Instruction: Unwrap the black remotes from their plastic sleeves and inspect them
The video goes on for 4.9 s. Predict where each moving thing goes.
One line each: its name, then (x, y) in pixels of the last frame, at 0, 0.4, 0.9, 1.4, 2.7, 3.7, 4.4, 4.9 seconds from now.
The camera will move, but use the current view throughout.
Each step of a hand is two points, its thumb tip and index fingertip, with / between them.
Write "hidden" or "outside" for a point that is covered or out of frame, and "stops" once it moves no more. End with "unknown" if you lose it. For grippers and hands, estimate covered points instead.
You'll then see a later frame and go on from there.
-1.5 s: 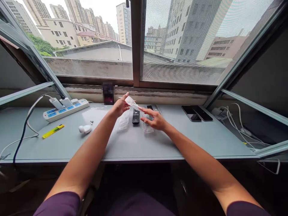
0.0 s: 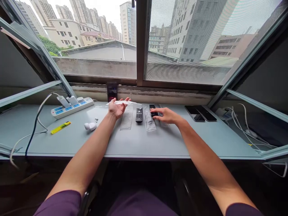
black remote control: (153, 111) (156, 106) (157, 103) (160, 103) (159, 100) (156, 103) (152, 102) (157, 103)
left hand: (116, 99)/(120, 98) (120, 98)/(123, 96) (122, 99)/(125, 97) (124, 99)/(126, 97) (128, 99)/(127, 98) stops
right hand: (154, 118)/(149, 112) (158, 101)/(156, 103) (157, 107)/(157, 102) (161, 100)/(156, 101) (157, 103)/(160, 99) (155, 103)/(158, 102) (153, 105)/(154, 101) (156, 102)/(157, 102)

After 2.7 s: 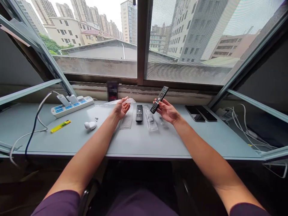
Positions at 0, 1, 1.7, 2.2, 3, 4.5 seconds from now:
black remote control: (159, 100) (157, 103) (153, 101) (158, 102) (159, 104) (150, 115)
clear plastic sleeve: (120, 102) (120, 102) (120, 103) (120, 102) (120, 103) (126, 100)
left hand: (128, 98)/(127, 97) (129, 98)/(128, 97) (129, 98)/(128, 98) (129, 98)/(128, 99) (129, 99)/(129, 99) (136, 102)/(136, 96)
right hand: (158, 103)/(160, 98) (156, 102)/(158, 102) (154, 105)/(155, 101) (157, 101)/(158, 101) (162, 101)/(158, 101) (150, 112)/(146, 112)

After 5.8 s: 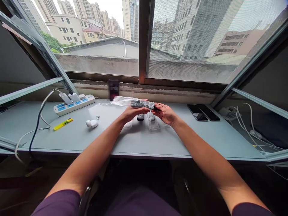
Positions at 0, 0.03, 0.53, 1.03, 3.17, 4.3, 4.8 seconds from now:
black remote control: (146, 106) (145, 106) (128, 105) (141, 106) (157, 113) (157, 113) hidden
clear plastic sleeve: (132, 103) (132, 103) (132, 104) (140, 105) (158, 114) (158, 114) hidden
white earbud case: (92, 124) (92, 124) (92, 124) (92, 124) (114, 124) (112, 125) hidden
left hand: (147, 108)/(147, 101) (147, 109)/(147, 102) (146, 109)/(148, 108) (143, 103)/(145, 103) (113, 122)/(122, 117) (124, 123)/(119, 126) (88, 120)/(85, 119)
right hand: (155, 104)/(154, 104) (155, 104)/(154, 103) (151, 107)/(148, 106) (154, 104)/(154, 101) unknown

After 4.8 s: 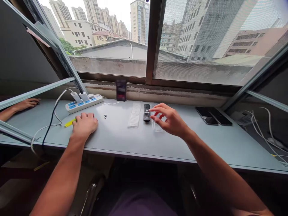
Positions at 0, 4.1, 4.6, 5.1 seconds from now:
right hand: (151, 117)/(149, 114) (161, 110)/(161, 110) (162, 109)/(161, 110) (159, 112)/(158, 112)

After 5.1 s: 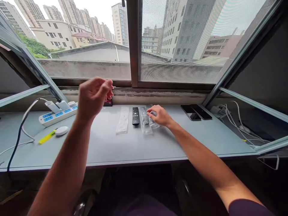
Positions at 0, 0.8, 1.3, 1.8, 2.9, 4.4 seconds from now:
black remote control: (135, 116) (134, 115) (135, 113) (139, 106) (154, 106) (145, 109)
whitish plastic sleeve: (123, 120) (117, 108) (117, 110) (117, 109) (119, 112) (119, 113)
left hand: (114, 84)/(111, 91) (114, 103)/(119, 103) (118, 104)/(121, 102) (118, 108)/(120, 103) (120, 110)/(122, 106) (121, 109)/(123, 106)
right hand: (147, 114)/(146, 114) (136, 126)/(130, 127) (140, 112)/(140, 114) (148, 108)/(149, 108) (153, 102)/(150, 105) (144, 112)/(146, 106)

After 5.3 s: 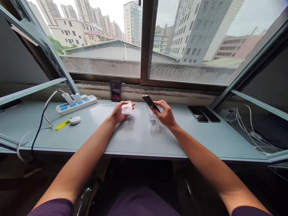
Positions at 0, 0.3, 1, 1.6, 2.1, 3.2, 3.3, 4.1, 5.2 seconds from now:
black remote control: (152, 104) (155, 105) (158, 105) (159, 102) (150, 108) (157, 104) (158, 103) (156, 101) (142, 115)
left hand: (129, 104)/(130, 102) (128, 104)/(131, 102) (129, 104)/(132, 103) (129, 104)/(131, 103) (129, 104)/(132, 102) (129, 104)/(131, 103) (129, 104)/(131, 103) (129, 104)/(131, 102) (124, 101)/(122, 100)
right hand: (151, 108)/(152, 103) (157, 101)/(154, 103) (157, 103)/(157, 104) (159, 101)/(157, 102) (150, 111)/(152, 105) (156, 102)/(156, 103) (159, 100)/(157, 102) (157, 101)/(156, 101) (145, 121)/(142, 113)

